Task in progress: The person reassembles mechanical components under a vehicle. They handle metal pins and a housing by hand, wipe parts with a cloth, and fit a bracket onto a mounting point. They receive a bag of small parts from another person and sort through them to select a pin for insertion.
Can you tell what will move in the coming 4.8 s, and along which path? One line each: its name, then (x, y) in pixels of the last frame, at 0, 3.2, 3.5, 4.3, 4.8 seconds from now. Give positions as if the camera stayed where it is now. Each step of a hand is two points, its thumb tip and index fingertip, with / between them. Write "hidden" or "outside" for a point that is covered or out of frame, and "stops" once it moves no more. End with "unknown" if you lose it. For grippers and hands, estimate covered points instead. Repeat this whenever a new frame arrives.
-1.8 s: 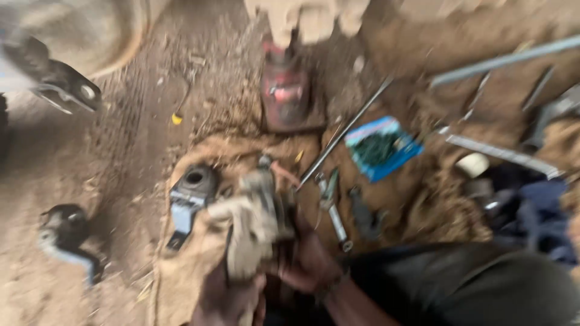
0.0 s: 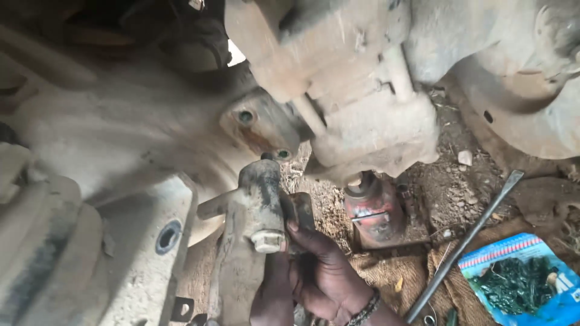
dusty cast metal bracket with bolt: (258, 231) (299, 238) (294, 220) (296, 182) (285, 187)
right hand: (296, 219)/(269, 223) (336, 231)/(308, 230) (331, 207)/(302, 207) (324, 181)/(291, 186) (318, 184)/(288, 183)

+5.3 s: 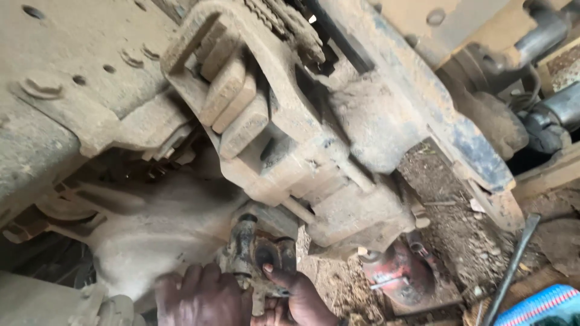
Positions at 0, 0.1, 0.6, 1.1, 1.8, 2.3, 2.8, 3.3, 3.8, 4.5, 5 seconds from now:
dusty cast metal bracket with bolt: (248, 270) (248, 269) (246, 267) (250, 265) (253, 264) (249, 267) (254, 265) (253, 267) (253, 267) (252, 270) (260, 271)
left hand: (244, 292)/(224, 284) (239, 289)/(226, 282) (231, 284)/(220, 278) (247, 283)/(219, 277) (251, 284)/(224, 274) (234, 283)/(220, 278) (244, 279)/(228, 277) (252, 277)/(219, 279) (249, 295)/(226, 282) (249, 295)/(226, 288) (248, 294)/(237, 286)

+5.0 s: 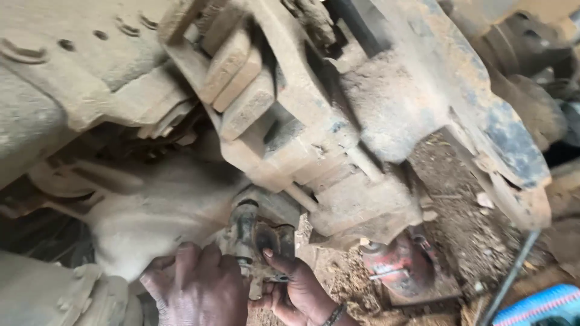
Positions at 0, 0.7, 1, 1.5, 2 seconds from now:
dusty cast metal bracket with bolt: (247, 256) (252, 264) (259, 268) stops
left hand: (234, 279)/(222, 271) (241, 287)/(223, 280) (260, 282)/(237, 282) (265, 295)/(231, 291) (263, 303)/(239, 294)
right hand: (268, 252)/(252, 250) (276, 268)/(258, 264) (282, 273)/(268, 267) (282, 276)/(266, 269) (282, 277)/(269, 273)

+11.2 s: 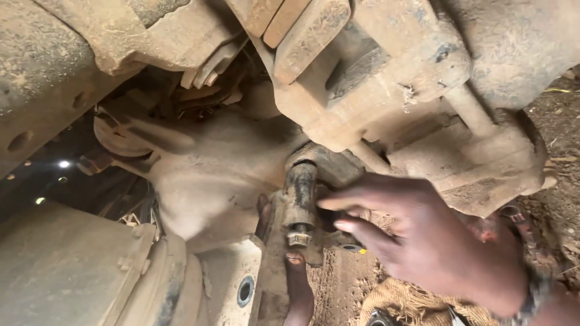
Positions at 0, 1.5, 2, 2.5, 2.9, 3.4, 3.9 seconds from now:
dusty cast metal bracket with bolt: (295, 231) (303, 206) (332, 229) (358, 233) (374, 229) (372, 229) (372, 239)
right hand: (338, 236)/(319, 215) (366, 241)/(351, 213) (390, 228)/(352, 235) (410, 229)/(383, 233) (422, 229)/(382, 229) (422, 231)/(380, 230) (415, 241)/(380, 239)

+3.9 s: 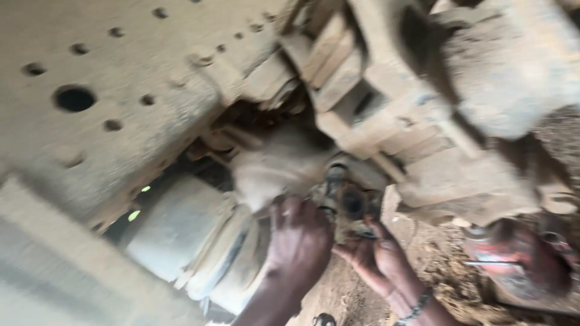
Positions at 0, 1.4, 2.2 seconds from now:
dusty cast metal bracket with bolt: (333, 208) (336, 212) (342, 231)
left hand: (321, 232)/(314, 219) (341, 231)/(317, 219) (339, 256)/(321, 227)
right hand: (368, 217)/(349, 212) (371, 220)/(351, 216) (379, 234)/(359, 230)

